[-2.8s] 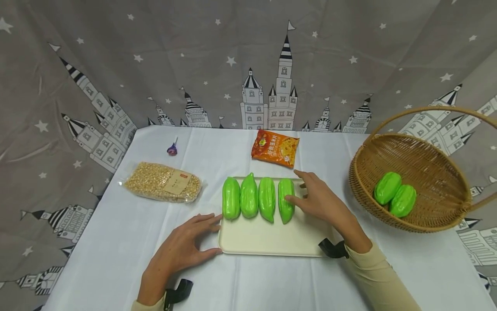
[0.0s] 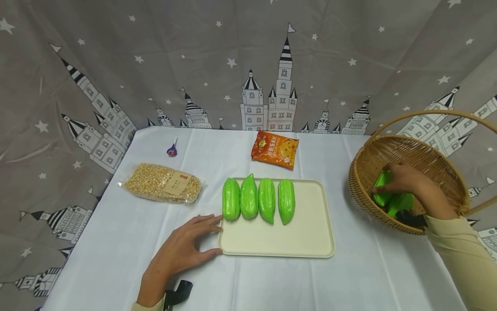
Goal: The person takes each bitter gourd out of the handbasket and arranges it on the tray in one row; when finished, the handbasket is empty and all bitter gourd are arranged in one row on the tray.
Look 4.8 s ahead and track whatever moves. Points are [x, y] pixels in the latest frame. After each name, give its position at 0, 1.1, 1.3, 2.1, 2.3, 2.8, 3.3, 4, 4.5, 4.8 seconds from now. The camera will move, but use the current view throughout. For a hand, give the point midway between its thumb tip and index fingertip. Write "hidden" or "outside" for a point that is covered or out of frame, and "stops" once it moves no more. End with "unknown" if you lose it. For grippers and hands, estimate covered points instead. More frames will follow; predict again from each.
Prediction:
green bitter gourd: [383, 187] [390, 166] [391, 164] [360, 173] [352, 174] [325, 181] [308, 195] [300, 201] stops
right hand: [370, 180] [375, 159] [378, 157] [351, 166] [340, 168] [314, 175] [295, 188] [288, 194] [290, 190] [299, 183]

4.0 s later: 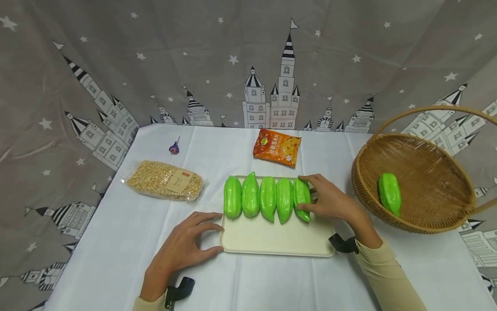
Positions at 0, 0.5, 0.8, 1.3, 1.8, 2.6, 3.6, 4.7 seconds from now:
green bitter gourd: [390, 194] [390, 194] [390, 194] [390, 194] [390, 194] [390, 194] [390, 194] [393, 170]
right hand: [289, 193] [291, 189] [301, 181] [348, 159] [369, 150] [378, 174] [375, 184] [382, 162]

